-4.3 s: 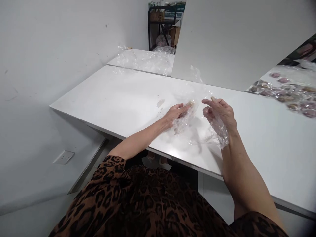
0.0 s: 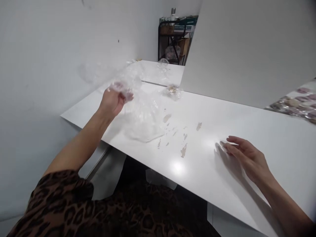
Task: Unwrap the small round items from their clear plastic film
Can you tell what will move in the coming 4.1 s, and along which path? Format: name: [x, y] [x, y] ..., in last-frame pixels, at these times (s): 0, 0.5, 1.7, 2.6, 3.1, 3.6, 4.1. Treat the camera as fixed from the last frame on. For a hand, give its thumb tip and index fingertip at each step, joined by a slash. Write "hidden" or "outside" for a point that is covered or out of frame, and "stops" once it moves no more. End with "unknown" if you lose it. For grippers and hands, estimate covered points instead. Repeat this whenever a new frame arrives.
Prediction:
clear plastic film sheet: [133, 105] [123, 38] [118, 78] stops
clear plastic film sheet: [173, 92] [173, 92] [195, 132] [213, 129] [201, 130] [217, 146] [198, 144]
small dark round item: hidden hidden hidden [199, 122] [206, 127] [216, 137] [195, 121]
small tan round item: hidden hidden hidden hidden [198, 128] [206, 137] [189, 126]
left hand: [128, 86]/[123, 88] [128, 29]/[115, 26] [188, 117]/[188, 119] [199, 132]/[193, 124] [172, 120]/[174, 113] [218, 141]/[229, 131] [204, 113]/[198, 121]
right hand: [227, 145]/[227, 139] [223, 146]/[222, 143] [208, 121]/[211, 114] [230, 118]/[231, 121] [236, 122]/[242, 121] [274, 126]/[259, 124] [238, 119]/[245, 120]

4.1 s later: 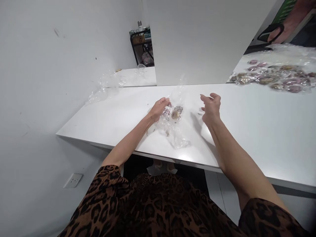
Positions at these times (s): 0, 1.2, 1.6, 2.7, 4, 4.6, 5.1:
clear plastic film sheet: [174, 122] [140, 74] [111, 91] [131, 143] hidden [100, 87] [100, 87]
small dark round item: [179, 110] [169, 120] [169, 120] [169, 120] [169, 120] [168, 120] [187, 119]
small tan round item: [175, 115] [181, 116] [182, 116] hidden [178, 113] [180, 113] [190, 114]
left hand: [172, 97]/[169, 104] [106, 12]/outside [67, 84]/[72, 63] [102, 147]/[103, 137] unknown
right hand: [199, 95]/[206, 95] [191, 96]/[190, 101] [203, 90]/[202, 94] [142, 125]/[144, 123] [180, 115]/[181, 109] [179, 113]/[183, 112] [189, 112]/[193, 114]

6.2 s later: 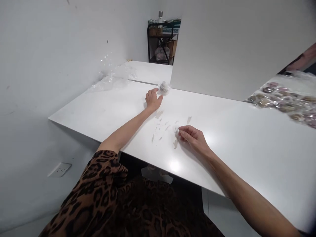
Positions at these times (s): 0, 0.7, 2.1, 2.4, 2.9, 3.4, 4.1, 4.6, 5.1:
clear plastic film sheet: [164, 88] [177, 100] [187, 116] [189, 138] [200, 132] [186, 132] [188, 143] [188, 145] [192, 144]
small brown round item: hidden hidden hidden [184, 140] hidden hidden [176, 134] [175, 138] hidden
small gray-green round item: hidden hidden hidden [194, 132] [196, 129] [187, 123] [185, 123] [185, 126] hidden
left hand: [161, 97]/[160, 90] [174, 95]/[172, 98] [173, 110]/[171, 111] [177, 138]/[177, 142] [195, 141]/[194, 136] [185, 124]/[180, 128] [172, 122]/[168, 123] [180, 129]/[176, 131] [183, 135]/[175, 130]
right hand: [180, 130]/[179, 130] [189, 124]/[192, 116] [217, 120]/[221, 118] [219, 119]/[221, 117] [222, 117]/[224, 114] [193, 126]/[198, 126] [198, 127]/[198, 124] [203, 126]/[201, 122] [206, 127]/[203, 121]

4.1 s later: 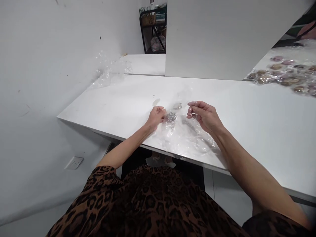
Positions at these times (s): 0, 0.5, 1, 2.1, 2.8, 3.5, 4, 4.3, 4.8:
clear plastic film sheet: [183, 125] [182, 127] [186, 125] hidden hidden [106, 96] [108, 97] stops
small brown round item: [170, 118] [170, 121] hidden hidden [181, 130] [181, 130] [181, 130] [182, 132] [215, 131]
small gray-green round item: [178, 106] [178, 109] hidden hidden hidden [190, 112] [195, 119] [190, 129] [223, 127]
left hand: [166, 107]/[163, 109] [174, 113]/[171, 115] [177, 118]/[171, 115] [149, 118]/[151, 120] [154, 100]/[144, 82] [102, 94]/[107, 95] [106, 94]/[109, 95] [107, 93]/[110, 96] [110, 97]/[110, 97]
right hand: [189, 108]/[190, 106] [193, 106]/[192, 102] [196, 106]/[194, 101] unknown

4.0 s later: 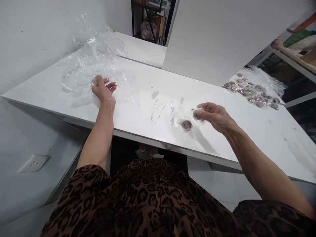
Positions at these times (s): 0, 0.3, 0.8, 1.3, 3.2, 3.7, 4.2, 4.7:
clear plastic film sheet: [96, 79] [99, 79] [98, 78] [96, 79] hidden [136, 54] [135, 68] [105, 47]
small brown round item: [187, 124] [185, 126] [212, 125] hidden hidden hidden hidden hidden
small gray-green round item: [198, 115] [189, 123] [216, 122] hidden hidden hidden hidden hidden
left hand: [97, 75]/[101, 77] [99, 74]/[102, 79] [102, 79]/[102, 79] [102, 80]/[103, 80] unknown
right hand: [194, 113]/[198, 112] [182, 124]/[188, 125] [209, 119]/[208, 121] [242, 82]/[246, 83] [166, 114]/[162, 111] stops

